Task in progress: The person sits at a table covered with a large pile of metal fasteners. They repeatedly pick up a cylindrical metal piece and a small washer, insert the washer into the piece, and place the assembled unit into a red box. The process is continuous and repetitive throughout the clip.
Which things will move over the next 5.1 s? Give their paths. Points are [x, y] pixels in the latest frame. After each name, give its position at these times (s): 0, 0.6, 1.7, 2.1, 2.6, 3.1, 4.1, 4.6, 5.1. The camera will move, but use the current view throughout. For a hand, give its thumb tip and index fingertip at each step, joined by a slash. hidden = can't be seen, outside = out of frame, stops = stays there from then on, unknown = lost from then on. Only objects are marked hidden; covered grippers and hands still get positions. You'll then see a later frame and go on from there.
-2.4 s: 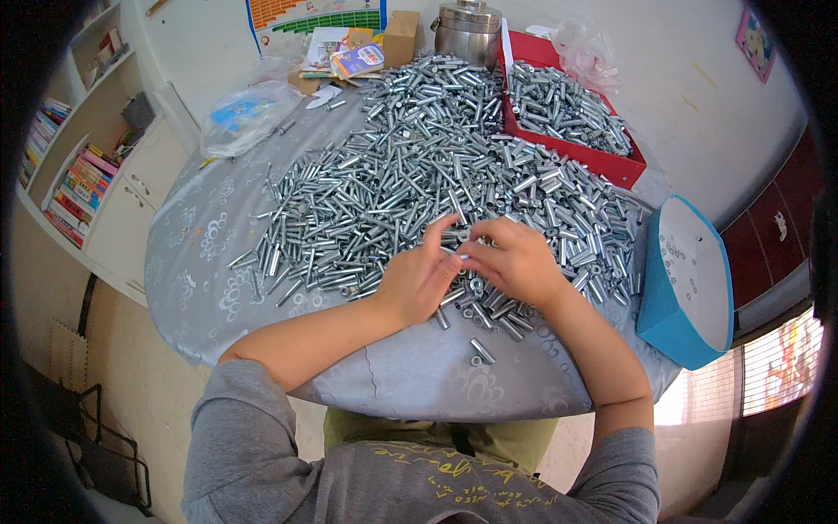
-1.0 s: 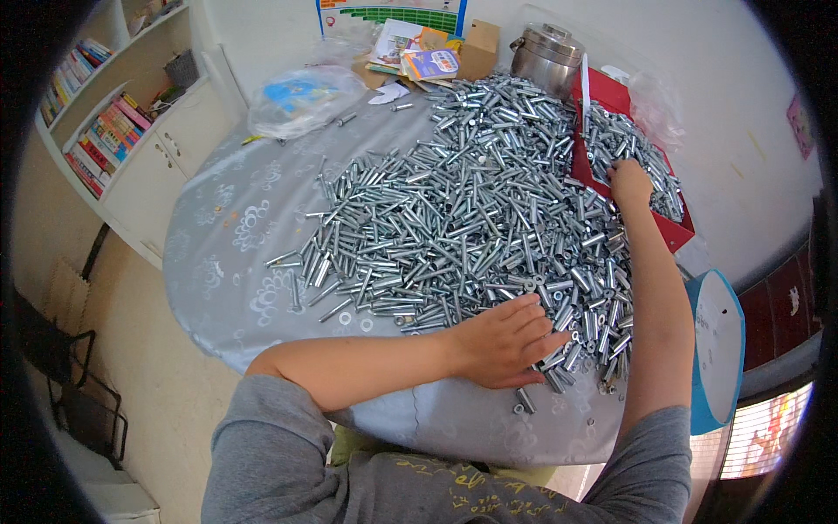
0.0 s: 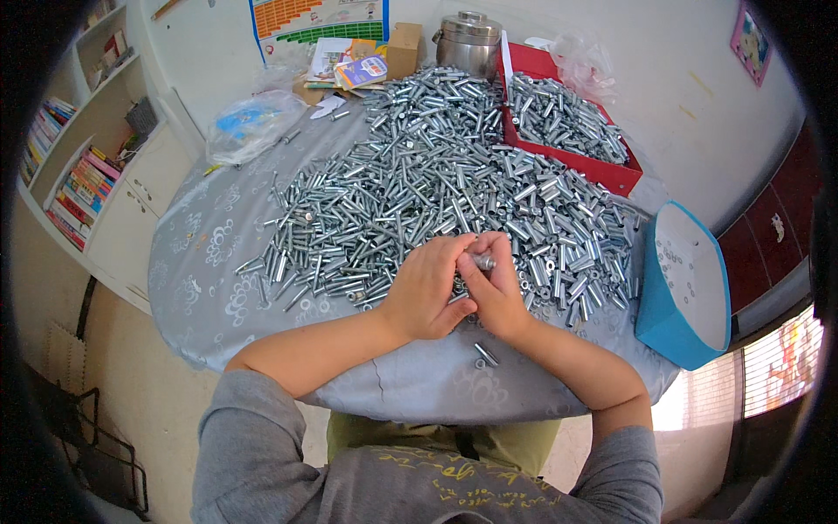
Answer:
silver sleeved anchor bolt: [481, 262] [475, 266] [452, 261] [451, 262] [449, 260] stops
left hand: [480, 309]/[468, 235] [477, 315]/[462, 231] [466, 285]/[451, 226] [459, 276]/[449, 224] [451, 266]/[447, 225] [454, 268]/[449, 227] [452, 263]/[447, 227] stops
right hand: [459, 258]/[468, 249] [454, 266]/[463, 252] [469, 256]/[472, 241] [467, 261]/[467, 239] [467, 263]/[468, 236] [464, 267]/[468, 237] [458, 275]/[459, 245] stops

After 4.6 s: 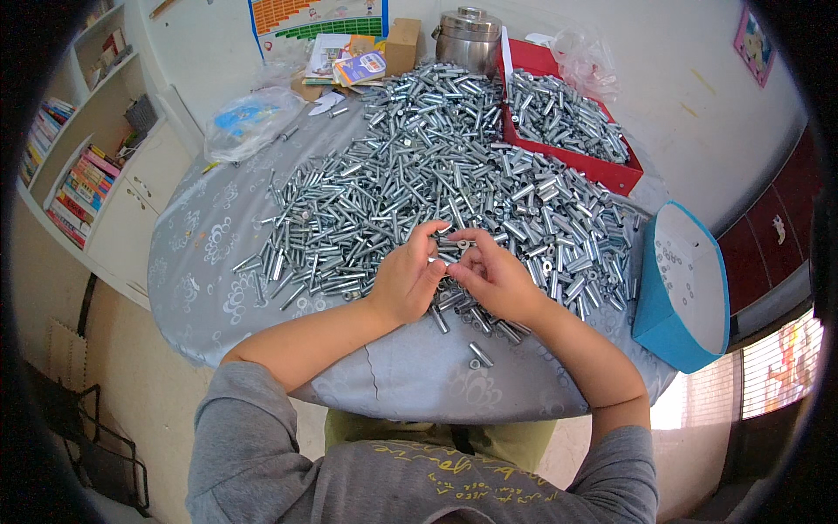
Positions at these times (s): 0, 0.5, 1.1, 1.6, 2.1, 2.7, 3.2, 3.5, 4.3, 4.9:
left hand: [447, 263]/[440, 226] [445, 260]/[439, 225] [447, 262]/[440, 228] [449, 263]/[442, 228] [449, 266]/[442, 226] [451, 267]/[441, 226] [447, 262]/[437, 224] [450, 263]/[439, 226] [449, 263]/[439, 225] [449, 260]/[424, 212]
right hand: [451, 281]/[456, 239] [451, 275]/[452, 241] [455, 271]/[452, 247] [455, 272]/[448, 253] [454, 274]/[448, 263] [458, 265]/[451, 254] [456, 267]/[463, 266] [456, 271]/[465, 272] [468, 254]/[473, 241] [495, 231]/[497, 221]

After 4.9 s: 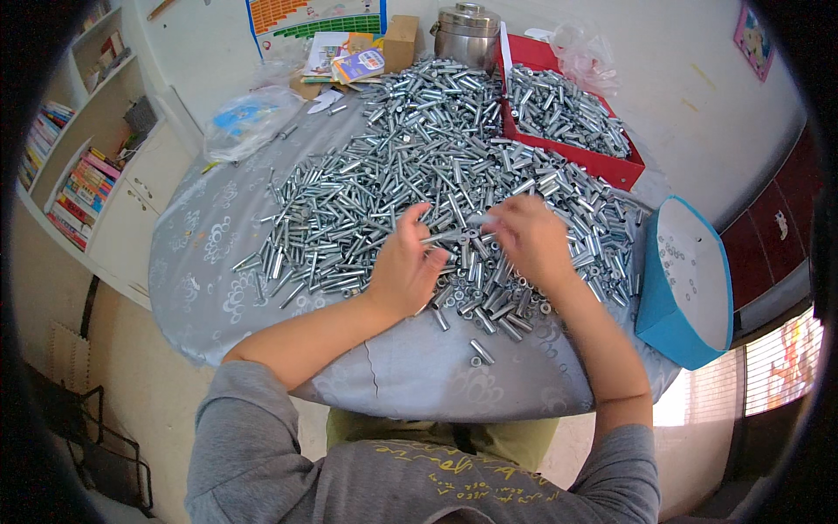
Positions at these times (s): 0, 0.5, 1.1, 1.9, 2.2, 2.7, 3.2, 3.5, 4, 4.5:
silver sleeved anchor bolt: hidden hidden hidden [486, 210] [461, 232] [458, 258] [455, 259] [460, 251] [458, 254] [457, 259]
left hand: [449, 256]/[424, 208] [469, 278]/[450, 218] [481, 322]/[497, 275] [470, 287]/[452, 230] [462, 312]/[443, 208] [465, 332]/[454, 225] [475, 314]/[455, 222] stops
right hand: [495, 227]/[497, 216] [582, 162]/[597, 135] [567, 138]/[562, 134] [494, 214]/[493, 205] [466, 239]/[462, 220] [448, 270]/[448, 252] [466, 261]/[460, 250] [465, 264]/[465, 248] [465, 262]/[469, 250] [465, 258]/[462, 247]

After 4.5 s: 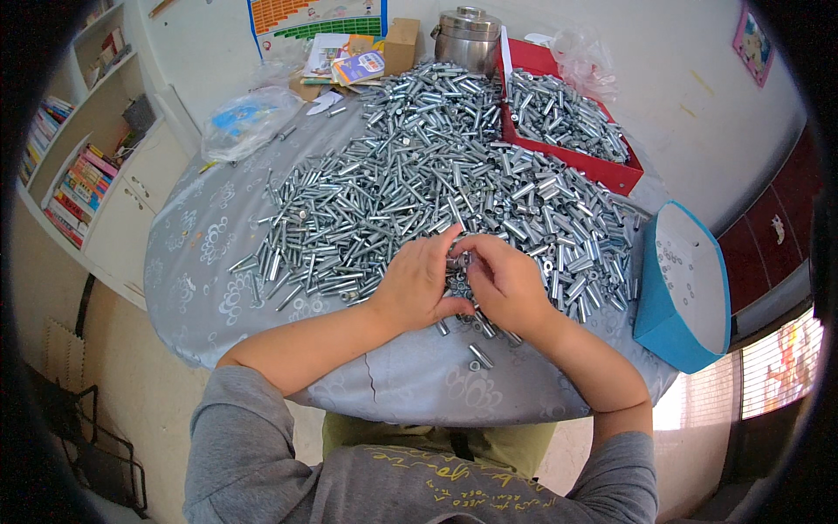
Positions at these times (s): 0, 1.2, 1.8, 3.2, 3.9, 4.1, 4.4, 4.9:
left hand: [473, 315]/[456, 226] [473, 309]/[453, 223] [477, 311]/[460, 228] [480, 311]/[451, 221] [466, 273]/[434, 201] [475, 287]/[461, 221] [473, 296]/[469, 243] [471, 298]/[469, 263]
right hand: [465, 261]/[461, 250] [476, 258]/[469, 252] [467, 266]/[463, 260] [461, 263]/[468, 259] [580, 173]/[593, 153] [587, 150]/[585, 131] [567, 147]/[560, 143] [538, 163]/[535, 161]

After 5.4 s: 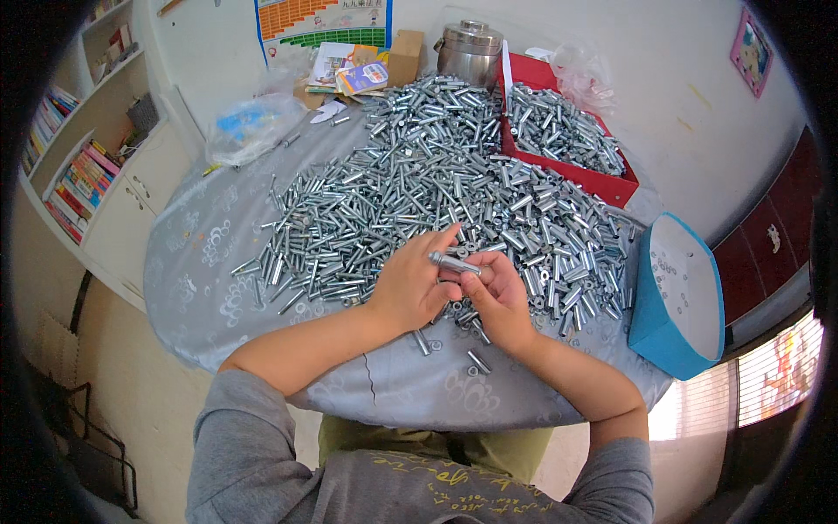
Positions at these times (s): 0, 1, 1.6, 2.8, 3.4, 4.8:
silver sleeved anchor bolt: [454, 263] [466, 280] [454, 286] [455, 287] [452, 299] [450, 297]
left hand: [464, 301]/[456, 224] [468, 335]/[450, 294] [464, 338]/[453, 259] [468, 339]/[451, 238] [469, 342]/[458, 243] [471, 329]/[454, 241]
right hand: [466, 276]/[465, 262] [466, 288]/[467, 275] [457, 292]/[461, 276] [461, 289]/[458, 265] [462, 293]/[457, 272] [457, 293]/[452, 279]

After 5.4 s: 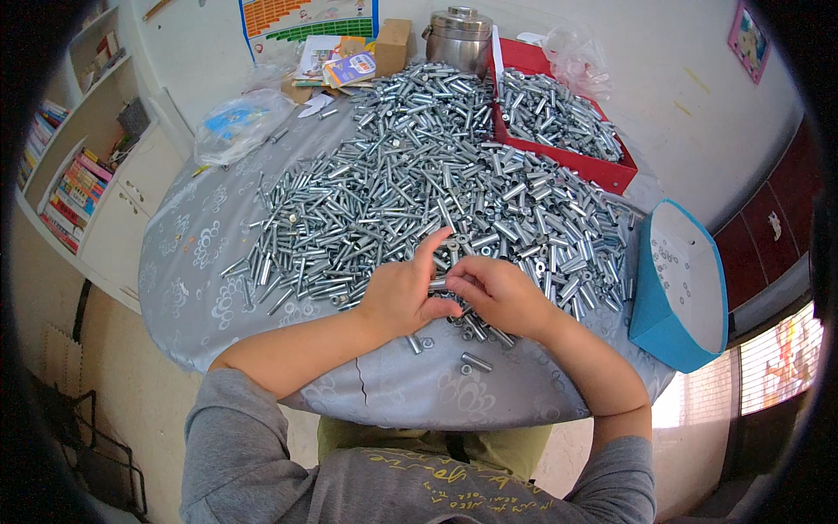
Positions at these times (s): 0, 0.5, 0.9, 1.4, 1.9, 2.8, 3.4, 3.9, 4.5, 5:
silver sleeved anchor bolt: hidden hidden hidden hidden hidden [567, 103] [559, 92] [542, 100] [524, 110] [516, 118]
left hand: [464, 318]/[439, 228] [463, 325]/[440, 225] [460, 312]/[435, 222] [462, 307]/[450, 231] [449, 291]/[459, 257] [448, 259]/[460, 217] [573, 83]/[558, 88] [562, 89]/[519, 133] [533, 85]/[495, 142] [516, 79]/[484, 141]
right hand: [452, 286]/[453, 283] [450, 289]/[450, 270] [466, 274]/[466, 264] [542, 207]/[561, 173] [568, 140]/[562, 127] [564, 98]/[555, 99] [565, 83]/[560, 81] [548, 91]/[529, 110] [524, 115]/[506, 111] [517, 120]/[499, 111]

